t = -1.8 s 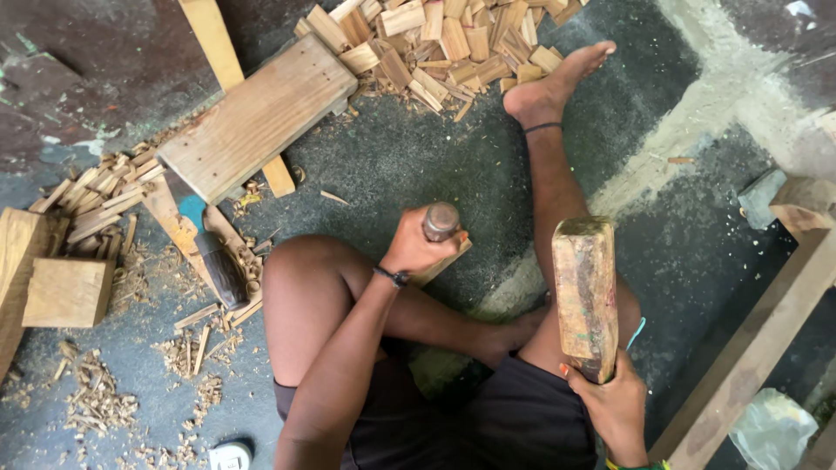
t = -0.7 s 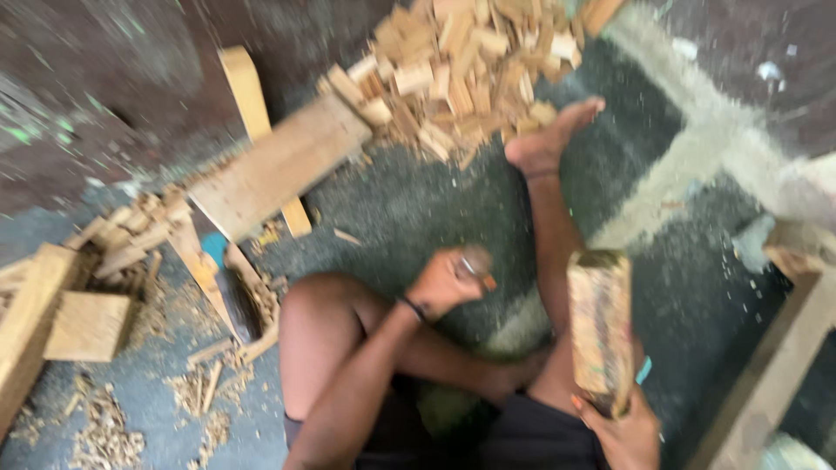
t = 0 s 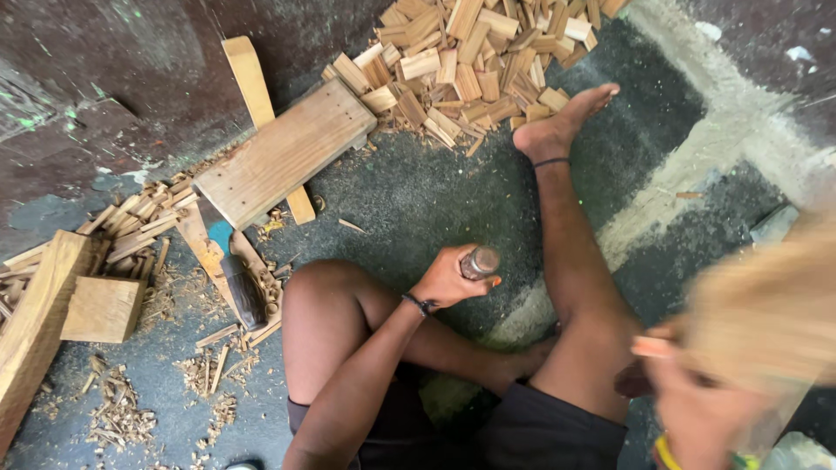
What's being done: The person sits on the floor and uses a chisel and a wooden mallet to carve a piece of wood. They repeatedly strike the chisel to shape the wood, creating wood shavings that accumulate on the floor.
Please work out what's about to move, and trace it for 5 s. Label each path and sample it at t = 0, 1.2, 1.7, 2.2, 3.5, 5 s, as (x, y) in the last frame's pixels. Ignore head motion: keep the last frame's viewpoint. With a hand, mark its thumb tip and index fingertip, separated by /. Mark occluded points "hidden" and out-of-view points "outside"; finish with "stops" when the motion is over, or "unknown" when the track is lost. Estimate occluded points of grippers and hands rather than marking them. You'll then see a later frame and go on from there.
chisel with round wooden handle: (477, 265) (446, 240) (456, 251) (466, 257) (477, 262) (485, 252)
wooden mallet: (758, 320) (628, 332) (629, 327) (623, 324) (644, 297) (663, 347)
left hand: (496, 283)/(487, 268) (473, 248)/(463, 250) (479, 262)/(470, 262) (487, 269)/(472, 266) (498, 273)/(490, 257) (500, 269)/(494, 252)
right hand: (636, 351)/(693, 327) (601, 390)/(615, 384) (600, 387)/(613, 378) (597, 385)/(612, 378) (601, 368)/(635, 350) (629, 398)/(630, 393)

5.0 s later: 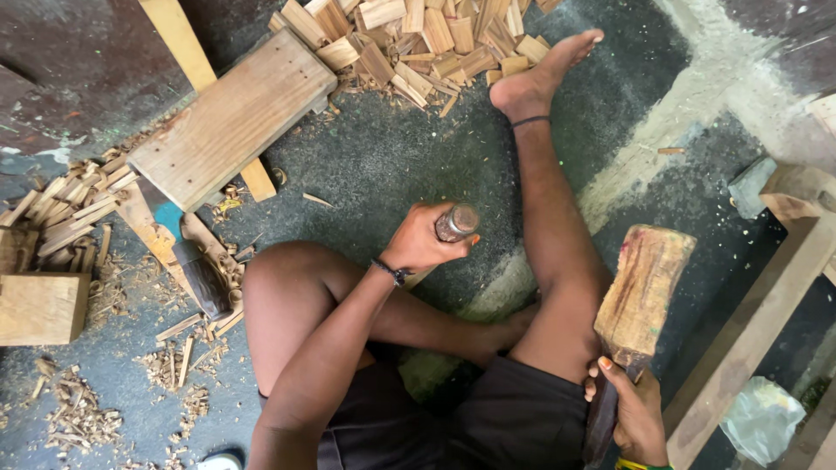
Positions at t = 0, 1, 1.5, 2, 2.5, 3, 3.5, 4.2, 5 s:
chisel with round wooden handle: (456, 225) (474, 236) (467, 220) (457, 215) (481, 226) (477, 237) (451, 233) (425, 229) (454, 235)
wooden mallet: (636, 311) (642, 301) (660, 316) (759, 400) (651, 326) (539, 250) (613, 326) (647, 322) (651, 320)
left hand: (473, 243)/(466, 224) (485, 255)/(480, 235) (485, 241)/(476, 218) (477, 235)/(472, 206) (493, 245)/(485, 219) (492, 249)/(490, 219) (468, 242)/(462, 223) (449, 240)/(437, 231) (471, 248)/(464, 234)
right hand: (603, 362)/(604, 357) (606, 334)/(605, 329) (592, 54)/(587, 54) (594, 50)/(583, 54) (593, 63)/(585, 67) (548, 330)/(588, 301) (581, 379)/(595, 366) (607, 374)/(603, 372) (608, 368)/(607, 360)

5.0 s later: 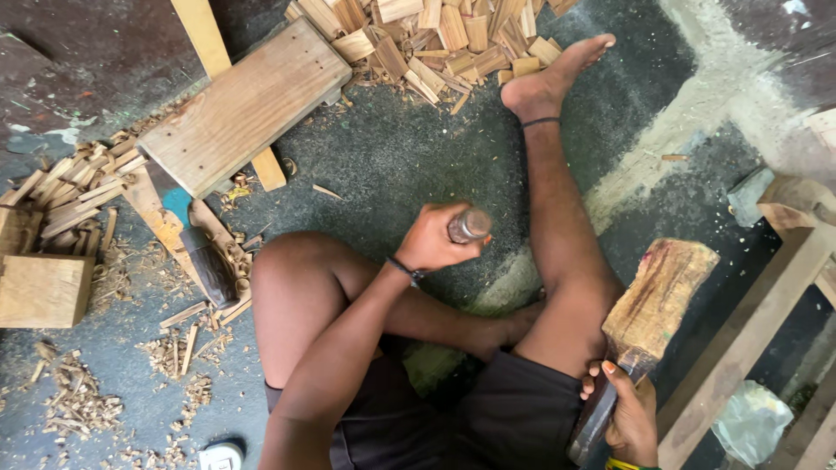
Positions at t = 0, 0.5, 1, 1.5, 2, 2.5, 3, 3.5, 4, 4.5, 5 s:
chisel with round wooden handle: (466, 227) (462, 220) (475, 234) (459, 204) (481, 223) (483, 217) (399, 177) (446, 223) (481, 234) (481, 231) (497, 236)
wooden mallet: (652, 319) (656, 312) (657, 312) (719, 334) (645, 280) (554, 214) (652, 297) (621, 317) (634, 318) (760, 396) (688, 229)
left hand: (484, 240)/(476, 226) (483, 234)/(472, 221) (489, 249)/(483, 233) (479, 225)/(471, 211) (494, 240)/(482, 223) (496, 234)/(488, 211) (423, 187)/(422, 178) (469, 239)/(461, 224) (489, 254)/(486, 237) (496, 250)/(492, 230) (504, 257)/(499, 237)
right hand: (608, 364)/(606, 356) (618, 335)/(613, 327) (610, 49)/(594, 50) (616, 54)/(604, 51) (604, 56)/(599, 61) (551, 286)/(600, 256) (595, 360)/(613, 349) (582, 374)/(590, 369) (588, 367)/(592, 367) (621, 35)/(619, 38) (536, 122)/(571, 99)

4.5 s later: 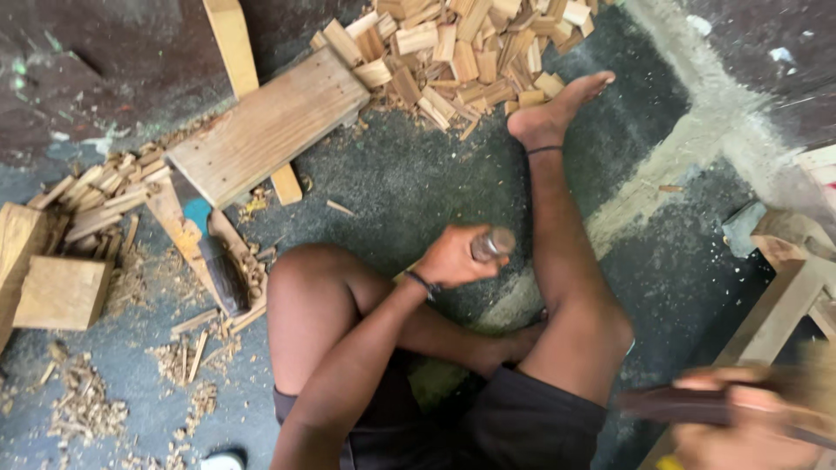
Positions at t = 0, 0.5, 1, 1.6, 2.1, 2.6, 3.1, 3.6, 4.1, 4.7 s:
chisel with round wooden handle: (490, 245) (505, 250) (407, 200) (461, 238) (473, 236) (483, 239) (496, 265) (414, 201) (459, 235) (463, 234)
wooden mallet: (758, 405) (681, 241) (587, 330) (622, 330) (628, 327) (758, 402) (562, 285) (611, 326) stops
left hand: (504, 263)/(500, 244) (511, 270)/(506, 252) (431, 211)/(427, 204) (478, 250)/(468, 241) (492, 254)/(491, 237) (499, 258)/(495, 241) (506, 273)/(508, 251) (441, 220)/(435, 216) (479, 246)/(466, 231) (483, 251)/(473, 236)
right hand: (615, 72)/(613, 74) (542, 145)/(573, 125) (560, 386)/(569, 383) (583, 385)/(582, 388) (585, 384)/(586, 385) (752, 383)/(740, 400) (568, 351)/(601, 312) (579, 391)/(590, 384) (584, 384)/(591, 382) (583, 384)/(589, 382)

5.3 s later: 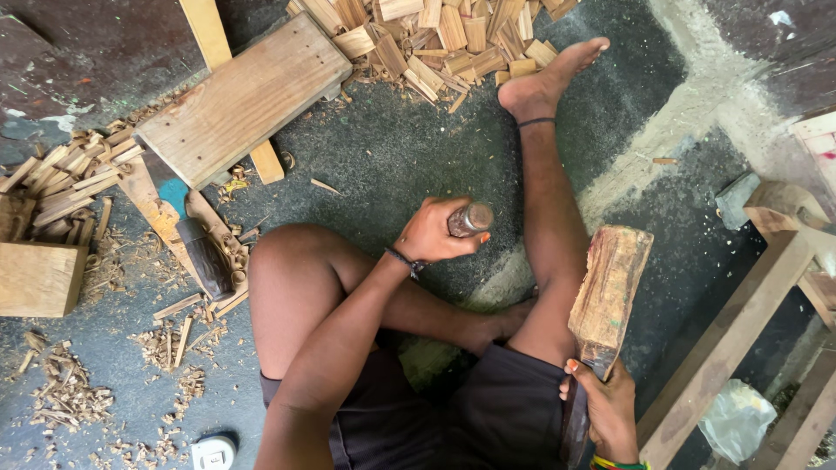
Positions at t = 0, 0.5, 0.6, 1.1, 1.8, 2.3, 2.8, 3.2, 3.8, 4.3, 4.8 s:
chisel with round wooden handle: (468, 221) (453, 191) (458, 199) (451, 199) (455, 226) (369, 177) (444, 219) (470, 236) (433, 192) (480, 239) (475, 234)
wooden mallet: (607, 303) (617, 306) (622, 306) (754, 381) (515, 214) (575, 310) (623, 304) (616, 302) (611, 296) (733, 386) (566, 248)
left hand: (484, 238)/(471, 221) (472, 219)/(471, 209) (471, 221)/(472, 207) (465, 222)/(461, 206) (475, 256)/(472, 234) (393, 171)/(388, 170) (464, 236)/(450, 225) (482, 251)/(475, 235) (452, 210)/(445, 206) (488, 260)/(480, 243) (473, 252)/(479, 234)
right hand: (574, 361)/(581, 358) (577, 363)/(585, 362) (578, 357)/(586, 355) (599, 70)/(600, 68) (541, 284)/(584, 269) (552, 362)/(567, 344) (577, 363)/(585, 360) (573, 359)/(579, 357) (572, 358)/(580, 355) (707, 312)/(735, 295) (565, 330)/(603, 320)

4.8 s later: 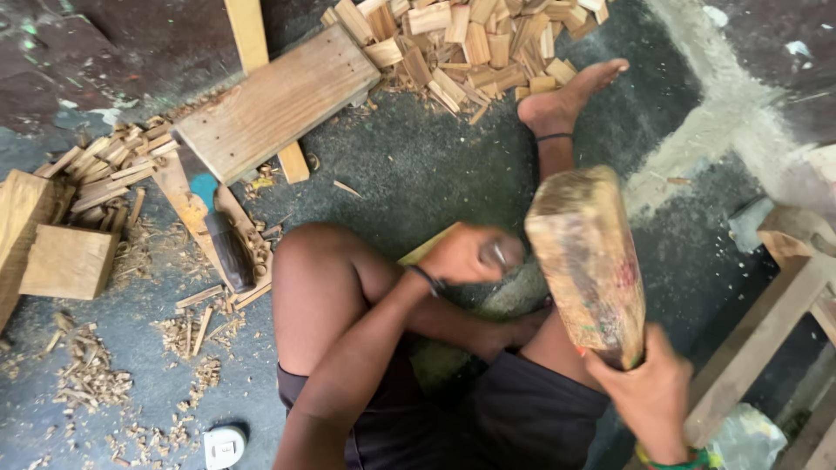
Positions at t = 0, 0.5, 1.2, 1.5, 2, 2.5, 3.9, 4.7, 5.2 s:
chisel with round wooden handle: (499, 253) (470, 238) (486, 253) (490, 256) (485, 229) (480, 259) (536, 254) (494, 221) (484, 233)
wooden mallet: (589, 270) (628, 352) (627, 341) (624, 342) (715, 321) (540, 257) (645, 343) (647, 340) (643, 333)
left hand: (497, 270)/(503, 253) (486, 248)/(475, 238) (501, 267)/(492, 254) (503, 270)/(498, 258) (506, 255)/(499, 243) (503, 271)/(503, 251) (548, 269)/(535, 250) (515, 238)/(501, 221) (502, 254)/(492, 230)
right hand: (587, 351)/(626, 343) (584, 402)/(599, 398) (588, 397)/(600, 398) (586, 398)/(598, 399) (630, 387)/(651, 378) (569, 331)/(613, 307) (604, 400)/(606, 400) (609, 396)/(610, 398) (608, 390)/(606, 394)

